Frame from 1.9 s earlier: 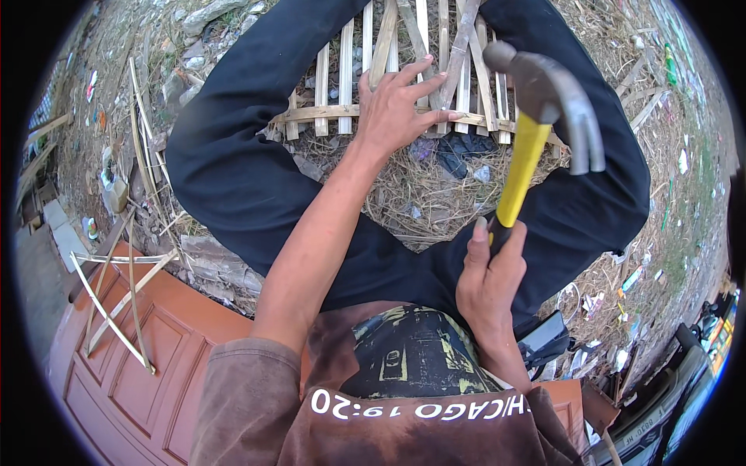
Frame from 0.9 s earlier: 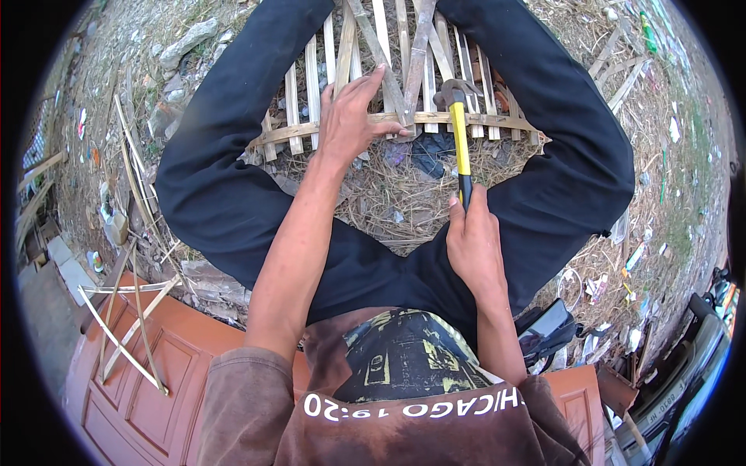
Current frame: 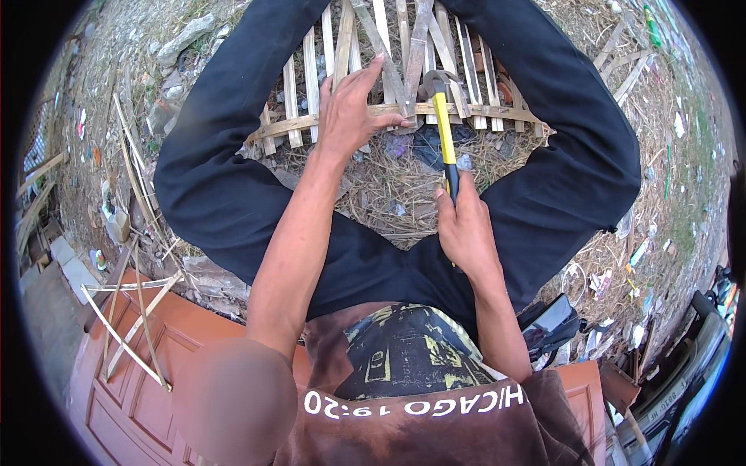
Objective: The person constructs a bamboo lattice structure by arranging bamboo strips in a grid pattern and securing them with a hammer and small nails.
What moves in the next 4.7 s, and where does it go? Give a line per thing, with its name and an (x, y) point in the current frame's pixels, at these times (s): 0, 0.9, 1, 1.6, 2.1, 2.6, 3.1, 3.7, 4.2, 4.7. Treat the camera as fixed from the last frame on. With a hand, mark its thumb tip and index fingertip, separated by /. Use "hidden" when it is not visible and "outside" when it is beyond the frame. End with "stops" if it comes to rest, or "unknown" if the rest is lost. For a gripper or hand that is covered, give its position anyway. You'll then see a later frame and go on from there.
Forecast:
claw hammer with yellow and black handle: (445, 132) (451, 150) (438, 145) (443, 133) (449, 133) (460, 142) (472, 142) (483, 124) (488, 137) (486, 134)
left hand: (404, 124)/(379, 57) (404, 122)/(387, 58) (403, 121)/(389, 58) (410, 125)/(390, 58) (408, 122)/(387, 56) (408, 122)/(402, 76) stops
right hand: (443, 192)/(455, 187) (436, 212)/(451, 211) (432, 207)/(446, 205) (439, 188)/(450, 187) (440, 192)/(451, 190) (440, 211)/(454, 208) (444, 210)/(458, 205) (453, 203)/(466, 202) (446, 209)/(458, 206) (463, 203)/(472, 204)

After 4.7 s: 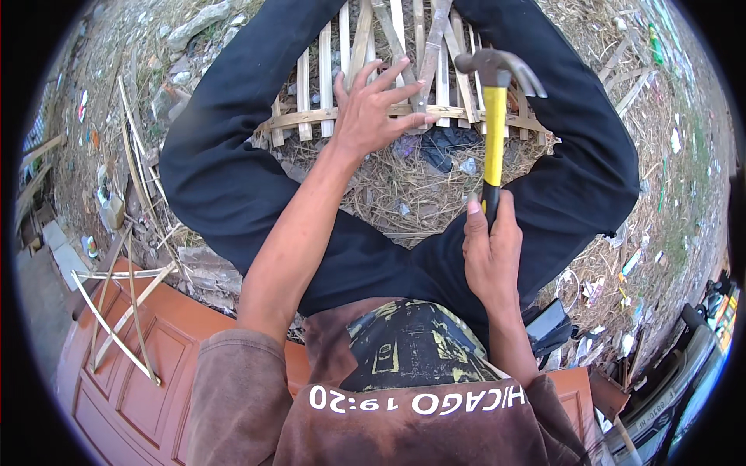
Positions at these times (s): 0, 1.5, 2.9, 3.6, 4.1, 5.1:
claw hammer with yellow and black handle: (494, 137) (485, 112) (515, 102) (515, 97) (551, 108) (652, 260)
left hand: (426, 122)/(416, 78) (386, 121)/(408, 88) (395, 106)/(411, 88) (404, 46)/(408, 30) (402, 42)/(404, 29) (330, 44)/(329, 33)
right hand: (469, 202)/(477, 205) (524, 68)/(524, 82) (607, 77)/(604, 112) (594, 75)/(585, 101) (650, 115)/(637, 136) (688, 248)/(683, 259)

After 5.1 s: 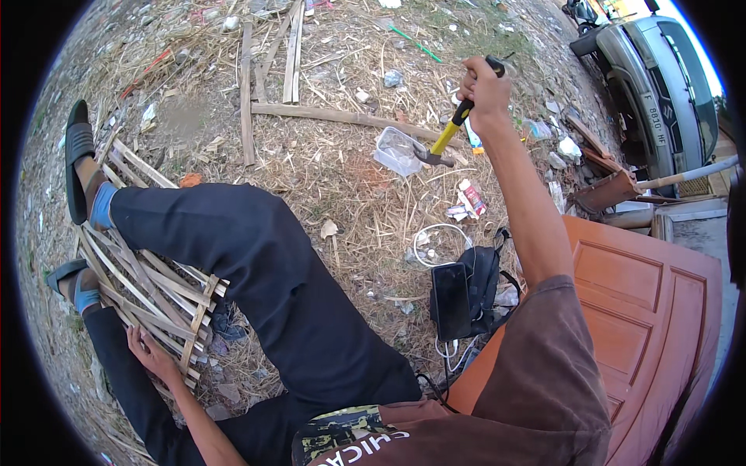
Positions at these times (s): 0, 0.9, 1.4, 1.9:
claw hammer with yellow and black handle: (452, 127) (452, 129) (412, 146) (409, 157)
right hand: (468, 58)/(477, 73) (474, 61)/(486, 80) (378, 175)/(387, 169) (366, 219)/(379, 213)

